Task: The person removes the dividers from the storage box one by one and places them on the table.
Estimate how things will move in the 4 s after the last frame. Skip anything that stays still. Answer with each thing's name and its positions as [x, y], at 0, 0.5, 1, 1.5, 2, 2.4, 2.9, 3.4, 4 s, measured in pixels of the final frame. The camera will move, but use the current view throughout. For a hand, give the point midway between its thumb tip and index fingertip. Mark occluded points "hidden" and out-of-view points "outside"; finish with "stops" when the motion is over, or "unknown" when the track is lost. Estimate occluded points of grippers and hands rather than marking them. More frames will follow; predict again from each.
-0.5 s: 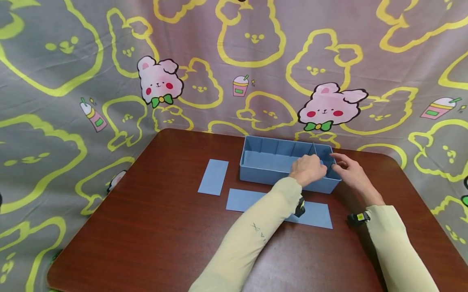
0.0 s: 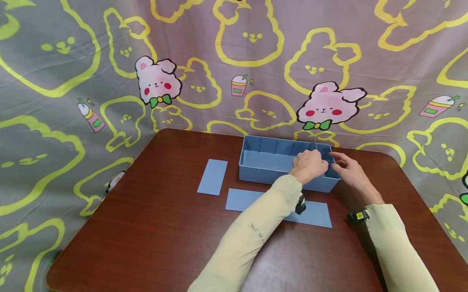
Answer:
blue rectangular plastic divider: [317, 153] [318, 151] [318, 147] [321, 145] [317, 139] [311, 138] [305, 135] [290, 135] [272, 138]
left hand: [320, 167] [323, 165] [325, 162] [326, 157] [316, 149] [306, 144] [301, 138] [286, 138] [262, 146]

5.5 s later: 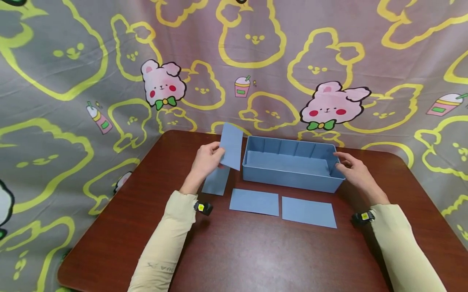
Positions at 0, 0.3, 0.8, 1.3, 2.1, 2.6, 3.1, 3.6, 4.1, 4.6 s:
blue rectangular plastic divider: [231, 146] [224, 147] [213, 148] [207, 150] [199, 156] [196, 158] [194, 162] [195, 165] stops
left hand: [225, 149] [218, 147] [207, 149] [202, 153] [194, 161] [191, 159] [187, 162] [185, 165] [184, 168] [183, 171]

